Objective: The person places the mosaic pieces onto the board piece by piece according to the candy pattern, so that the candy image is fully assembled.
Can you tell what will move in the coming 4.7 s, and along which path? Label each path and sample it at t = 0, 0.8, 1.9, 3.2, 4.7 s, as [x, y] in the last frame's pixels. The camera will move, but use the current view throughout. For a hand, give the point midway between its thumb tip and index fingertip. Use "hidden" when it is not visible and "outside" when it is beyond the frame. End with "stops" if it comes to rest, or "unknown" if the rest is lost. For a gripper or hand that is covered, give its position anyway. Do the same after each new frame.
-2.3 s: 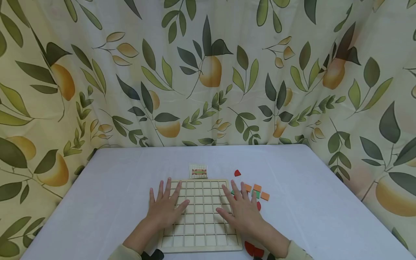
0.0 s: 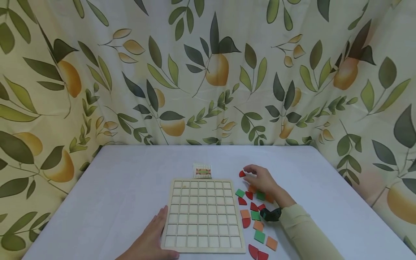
red quarter-circle tile: [242, 174] [242, 174] [241, 176] [231, 200] [230, 201]
right hand: [250, 173] [249, 171] [249, 174] [238, 198] [237, 200]

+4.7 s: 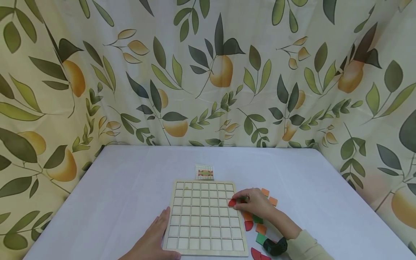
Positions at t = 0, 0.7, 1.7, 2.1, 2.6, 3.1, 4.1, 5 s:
right hand: [239, 202] [253, 193] [268, 189] [271, 189] [272, 190] [272, 188] [272, 189] [266, 192]

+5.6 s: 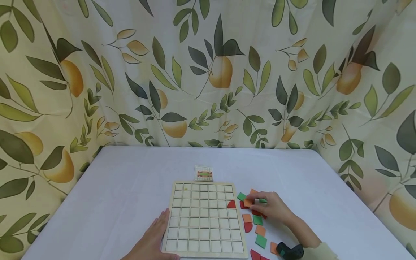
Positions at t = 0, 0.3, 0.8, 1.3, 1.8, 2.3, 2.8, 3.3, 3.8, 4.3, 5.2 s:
orange square tile: [248, 203] [243, 206] [237, 213] [235, 214] stops
right hand: [255, 201] [250, 206] [244, 213] [241, 213] [240, 212] [240, 212] [240, 212] [251, 222] [263, 244] outside [267, 256]

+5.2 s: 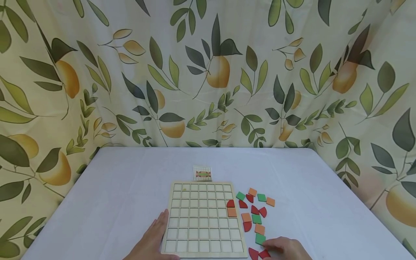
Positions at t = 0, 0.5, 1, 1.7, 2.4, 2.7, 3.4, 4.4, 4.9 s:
red quarter-circle tile: [264, 254] [264, 255] [264, 254] [245, 235] [234, 224] stops
right hand: [267, 254] [267, 256] [266, 253] [249, 233] [239, 223] stops

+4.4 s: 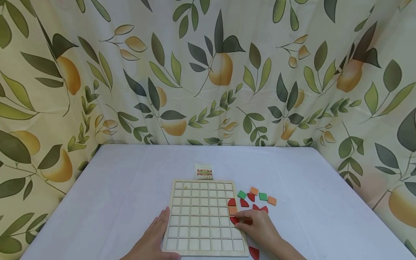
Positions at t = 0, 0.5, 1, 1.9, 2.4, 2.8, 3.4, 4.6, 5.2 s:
right hand: [240, 219] [240, 218] [247, 209] [257, 196] stops

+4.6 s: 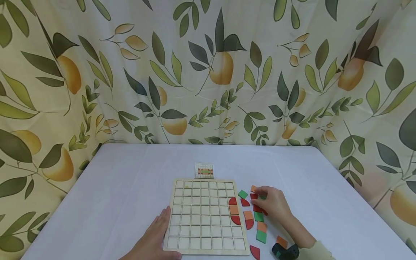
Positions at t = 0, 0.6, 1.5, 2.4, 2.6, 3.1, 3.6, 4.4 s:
red quarter-circle tile: [254, 196] [253, 196] [237, 194] [224, 200] stops
right hand: [259, 195] [258, 195] [243, 194] [229, 199] [229, 199] [228, 197] [227, 198] [226, 200]

